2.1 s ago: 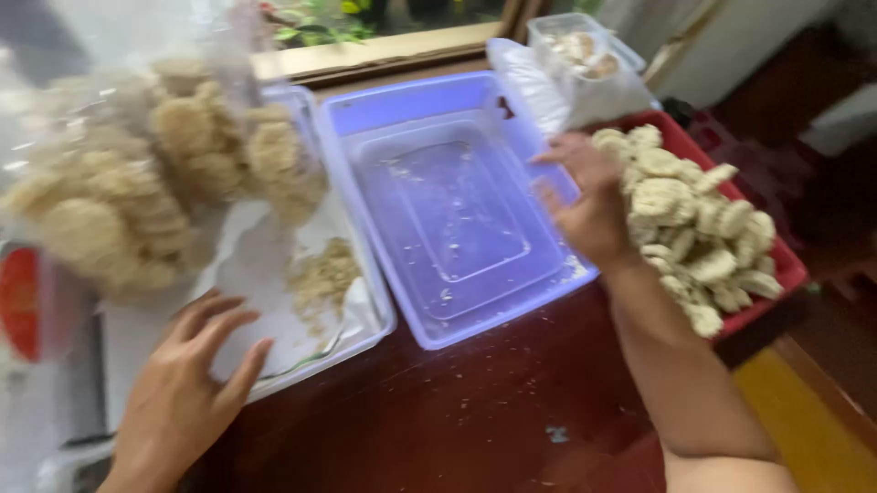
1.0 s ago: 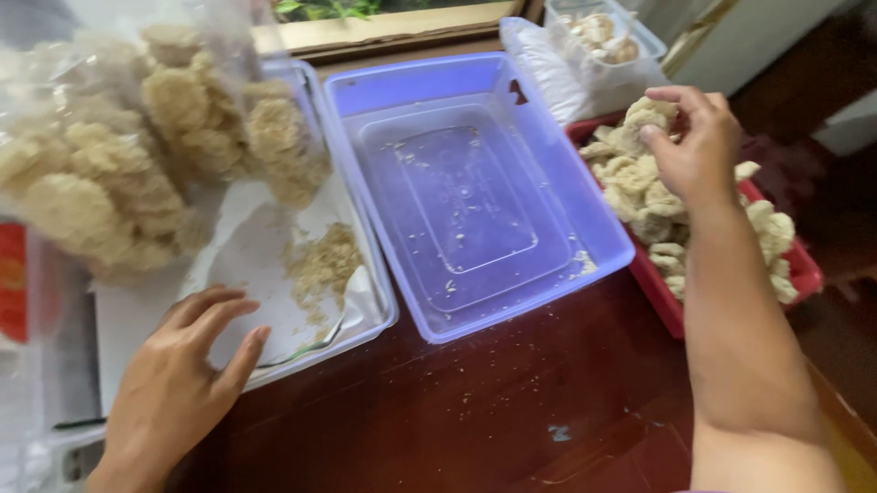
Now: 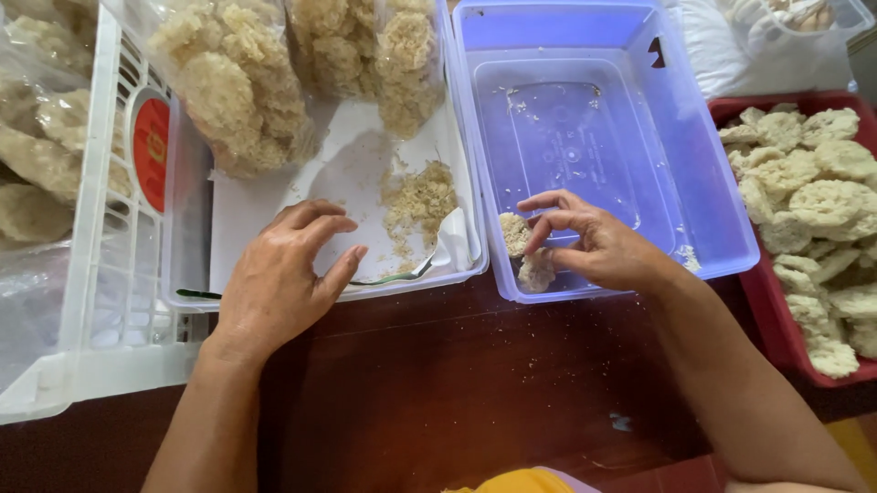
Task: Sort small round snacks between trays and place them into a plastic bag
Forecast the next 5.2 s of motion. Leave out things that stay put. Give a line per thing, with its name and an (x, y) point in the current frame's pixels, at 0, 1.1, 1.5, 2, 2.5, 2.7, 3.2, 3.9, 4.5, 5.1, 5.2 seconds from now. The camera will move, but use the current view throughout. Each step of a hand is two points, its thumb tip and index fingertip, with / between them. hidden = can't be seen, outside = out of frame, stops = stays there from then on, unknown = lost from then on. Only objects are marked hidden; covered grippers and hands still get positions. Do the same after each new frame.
round rice cracker: hidden hidden outside (662, 154) (528, 257) (527, 262) (531, 268) stops
round rice cracker: hidden hidden hidden hidden hidden hidden (753, 172) (595, 182) (515, 208) stops
right hand: (544, 260)/(535, 260) outside outside (666, 177)/(682, 131) (531, 275)/(515, 244) (533, 277)/(521, 251) (751, 186)/(742, 170) (621, 173)/(612, 159) (568, 202)/(553, 184) outside outside

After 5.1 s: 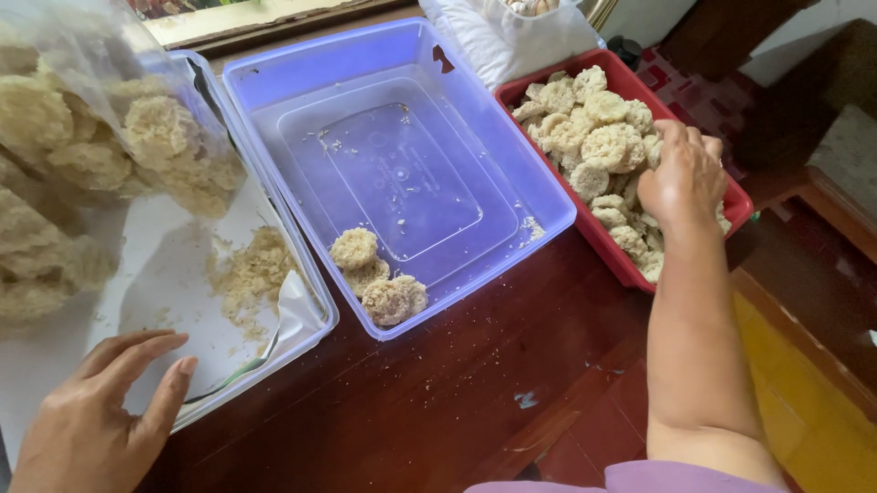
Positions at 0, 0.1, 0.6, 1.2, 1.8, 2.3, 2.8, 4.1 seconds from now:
round rice cracker: (654, 149) (654, 151) (605, 140) (417, 241) (424, 256) stops
round rice cracker: hidden hidden hidden hidden hidden (633, 151) (414, 238) (387, 264)
right hand: (681, 177)/(664, 122) (677, 171)/(654, 133) (607, 157)/(593, 122) (412, 252)/(394, 243) (525, 188)/(513, 166) (637, 172)/(627, 130) (427, 256)/(400, 221) (516, 200)/(524, 158)

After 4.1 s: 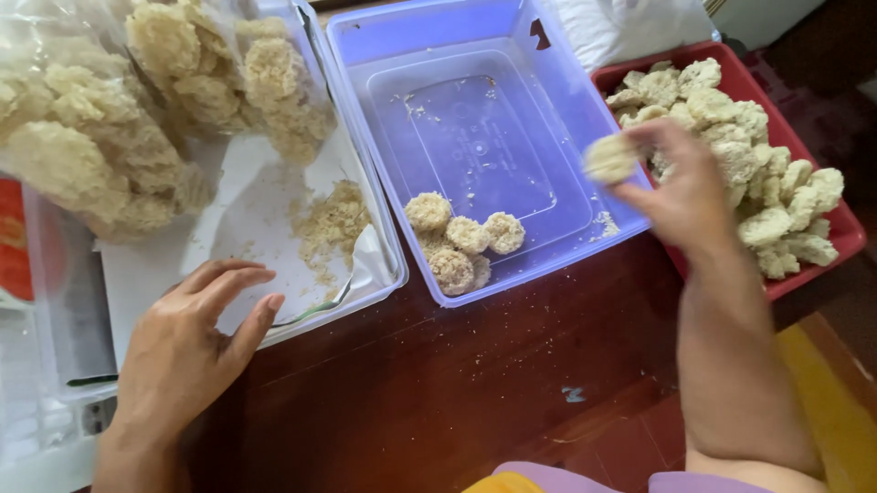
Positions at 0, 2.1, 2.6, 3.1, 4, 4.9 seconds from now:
clear empty plastic bag: hidden hidden hidden (179, 318) (420, 402) (328, 448)
round rice cracker: (610, 159) (439, 244) stops
round rice cracker: hidden (559, 198) (509, 251) (502, 255) (510, 256) hidden
round rice cracker: hidden hidden hidden hidden (758, 161) (487, 264)
right hand: (608, 188)/(626, 144) (565, 200)/(557, 180) (504, 248)/(500, 235) (501, 237)/(500, 229) (734, 164)/(763, 145) (495, 262)/(482, 254)

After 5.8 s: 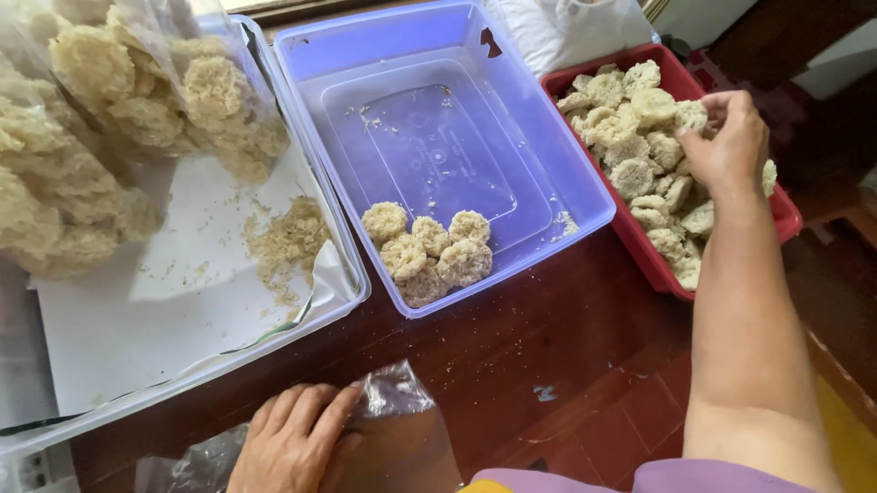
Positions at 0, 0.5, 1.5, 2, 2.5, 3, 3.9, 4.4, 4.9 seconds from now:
pale rice cracker: (689, 118) (701, 134) (713, 139) (713, 139) (713, 139) hidden hidden hidden hidden
round rice cracker: hidden hidden (451, 255) (433, 274) stops
pale rice cracker: hidden hidden hidden hidden (764, 169) (699, 135) hidden hidden hidden
round rice cracker: hidden hidden hidden hidden hidden hidden (617, 173) (477, 260) (479, 254)
round rice cracker: hidden hidden hidden hidden hidden hidden (645, 117) (645, 117) (662, 110)
left hand: (357, 438)/(354, 385) (373, 452)/(355, 386) (339, 455)/(331, 425) (341, 437)/(338, 432) (343, 431)/(341, 430) (341, 434)/(339, 428) (334, 438)/(329, 434) (329, 444)/(323, 435) (337, 434)/(334, 429)
right hand: (689, 134)/(711, 106) (723, 146)/(736, 122) (429, 268)/(426, 261) (755, 132)/(752, 116) (769, 188)/(765, 152) (716, 130)/(697, 111) (632, 155)/(619, 150) (470, 253)/(459, 242) (654, 113)/(660, 105)

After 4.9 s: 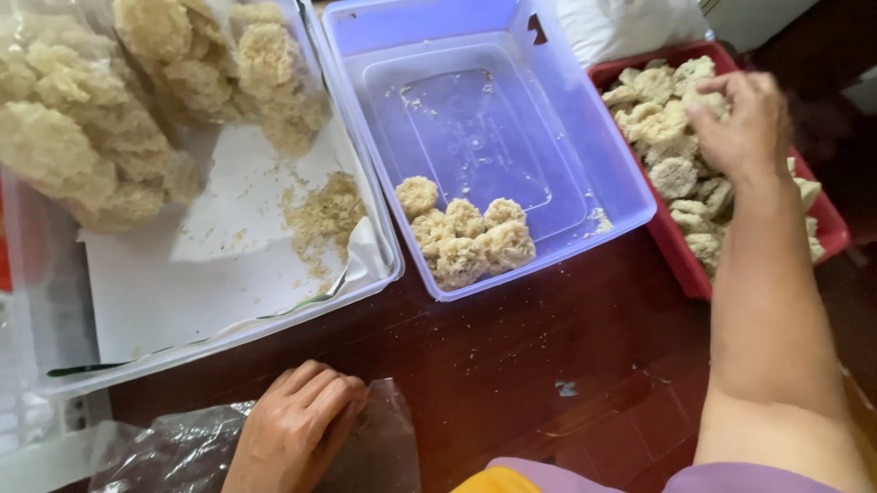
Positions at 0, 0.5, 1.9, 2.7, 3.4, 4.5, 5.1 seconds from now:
round rice cracker: (707, 104) (725, 97) (440, 237) stops
round rice cracker: hidden hidden (707, 70) (666, 84) (410, 198) (408, 189) (408, 189)
round rice cracker: hidden hidden hidden hidden hidden (704, 93) (561, 114)
left hand: (362, 402)/(360, 396) (360, 404)/(356, 397) (358, 382)/(357, 379) (358, 387)/(354, 386) (350, 407)/(344, 401) (359, 395)/(354, 395) (348, 402)/(345, 396)
right hand: (697, 107)/(704, 99) (752, 77)/(750, 98) (706, 85)/(698, 64) (670, 95)/(664, 68) (420, 192)/(421, 186) (716, 115)/(712, 83) (584, 106)/(584, 94)

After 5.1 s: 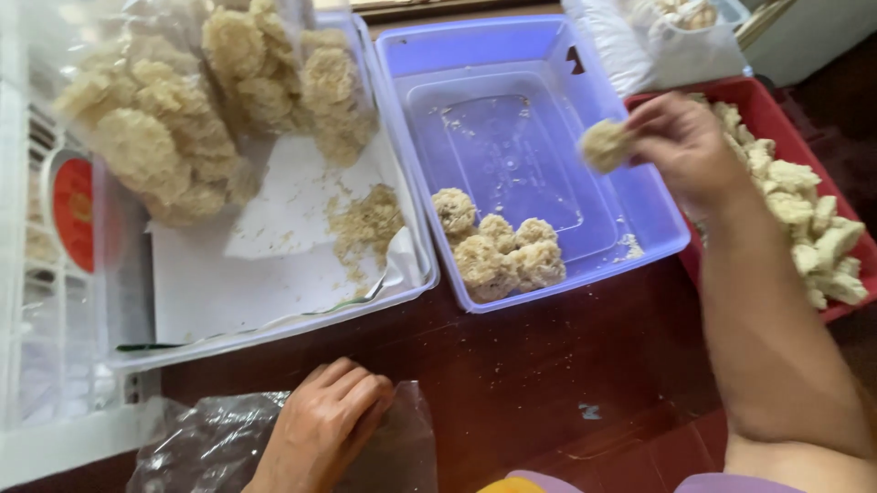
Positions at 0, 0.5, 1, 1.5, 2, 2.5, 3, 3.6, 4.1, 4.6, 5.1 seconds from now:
round rice cracker: (604, 145) (475, 232) (477, 234) (477, 234) (477, 234) (477, 234) (477, 234) (477, 234) (477, 234) (477, 234) hidden
round rice cracker: hidden hidden hidden hidden (741, 153) (710, 120) (357, 248) (365, 274) stops
pale rice cracker: hidden hidden hidden hidden hidden hidden hidden hidden hidden (720, 120) (387, 210)
right hand: (628, 139)/(630, 128) (479, 216)/(471, 218) (678, 130)/(687, 107) (695, 186)/(714, 150) (744, 178)/(726, 157) (680, 138)/(692, 103) (377, 245)/(344, 237) (482, 201)/(434, 194) (682, 134)/(702, 111) (708, 124)/(720, 109) (409, 209)/(399, 194)

